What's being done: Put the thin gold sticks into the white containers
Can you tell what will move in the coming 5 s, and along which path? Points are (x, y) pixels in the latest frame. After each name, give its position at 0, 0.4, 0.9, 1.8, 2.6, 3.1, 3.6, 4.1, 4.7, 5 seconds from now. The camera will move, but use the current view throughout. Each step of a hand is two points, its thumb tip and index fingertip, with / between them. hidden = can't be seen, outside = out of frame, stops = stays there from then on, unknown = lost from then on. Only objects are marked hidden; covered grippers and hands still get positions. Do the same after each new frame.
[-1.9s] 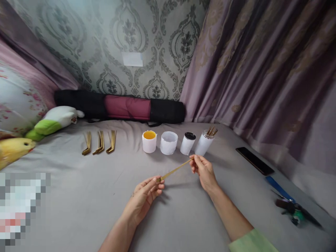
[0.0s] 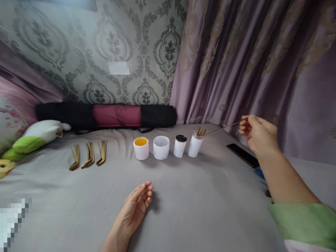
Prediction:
thin gold stick: (221, 129) (220, 121) (216, 122) (207, 128) (202, 132) stops
right hand: (249, 115)/(244, 119) (250, 106)/(243, 108) (238, 105)/(232, 108) (215, 115)/(212, 119) (207, 127)/(204, 128) (206, 129)/(205, 129) stops

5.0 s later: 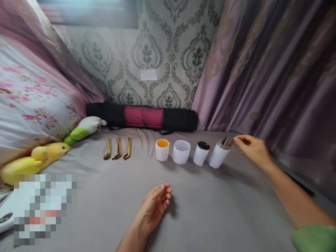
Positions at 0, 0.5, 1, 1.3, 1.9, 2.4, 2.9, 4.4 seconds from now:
left hand: (165, 186)/(169, 186) (165, 187)/(169, 186) (165, 186)/(168, 185) (165, 186)/(168, 185) (165, 186)/(168, 185) (166, 186)/(168, 185) (158, 179)/(159, 179) unknown
right hand: (235, 139)/(234, 139) (241, 136)/(241, 136) (231, 146)/(228, 145) (215, 154)/(211, 154) (190, 166)/(187, 167) (180, 171)/(178, 174) stops

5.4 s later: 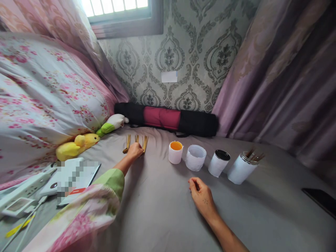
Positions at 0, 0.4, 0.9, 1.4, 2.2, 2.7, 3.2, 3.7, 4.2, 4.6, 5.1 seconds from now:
thin gold stick: hidden hidden hidden hidden (144, 148) (146, 154) (150, 158) (157, 162) (159, 156) (165, 156) (178, 161)

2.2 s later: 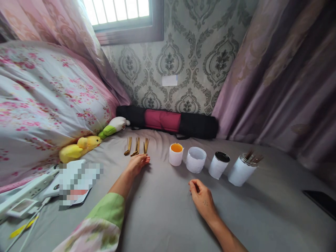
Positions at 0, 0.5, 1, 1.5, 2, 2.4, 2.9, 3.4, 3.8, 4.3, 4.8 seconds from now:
thin gold stick: (145, 150) (147, 156) (151, 160) (158, 163) (160, 158) (165, 157) (178, 163) (189, 175) (190, 186) (191, 188) (195, 185)
left hand: (147, 157)/(147, 155) (152, 164)/(153, 160) (157, 169)/(158, 166) (163, 176)/(166, 173) (166, 177)/(168, 173) (167, 182)/(171, 176) (173, 192)/(177, 185) (176, 198)/(182, 194) (177, 202)/(183, 197) (178, 202)/(184, 199) (177, 202)/(182, 197)
right hand: (191, 183)/(189, 185) (191, 183)/(189, 186) (191, 183)/(189, 186) (190, 183)/(189, 185) (190, 183)/(188, 186) (190, 186)/(187, 187) (192, 188)/(188, 187) stops

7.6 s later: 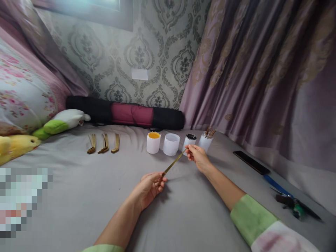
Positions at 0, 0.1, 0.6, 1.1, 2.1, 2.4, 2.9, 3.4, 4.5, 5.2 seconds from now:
thin gold stick: (174, 162) (175, 161) (187, 149) (200, 135) (203, 128) (201, 128) (198, 130) (194, 133) (193, 134) (191, 132)
left hand: (164, 175)/(165, 173) (163, 174)/(165, 173) (159, 172)/(160, 170) stops
right hand: (188, 145)/(186, 147) (188, 144)/(186, 147) (202, 133)/(200, 136) (216, 121)/(213, 123) (215, 111)/(211, 115) (209, 114)/(206, 117) (200, 119)/(198, 122) (194, 124)/(193, 126) stops

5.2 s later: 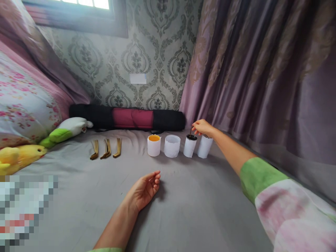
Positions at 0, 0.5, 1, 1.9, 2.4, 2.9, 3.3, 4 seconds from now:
left hand: (157, 175)/(158, 172) (158, 174)/(159, 172) (157, 174)/(158, 172) (149, 162)/(150, 162) (134, 152)/(134, 153) (120, 149)/(120, 150) (116, 152)/(118, 152) (120, 153)/(120, 152)
right hand: (191, 125)/(192, 128) (199, 116)/(196, 118) (191, 124)/(186, 131) (172, 158)/(170, 165) stops

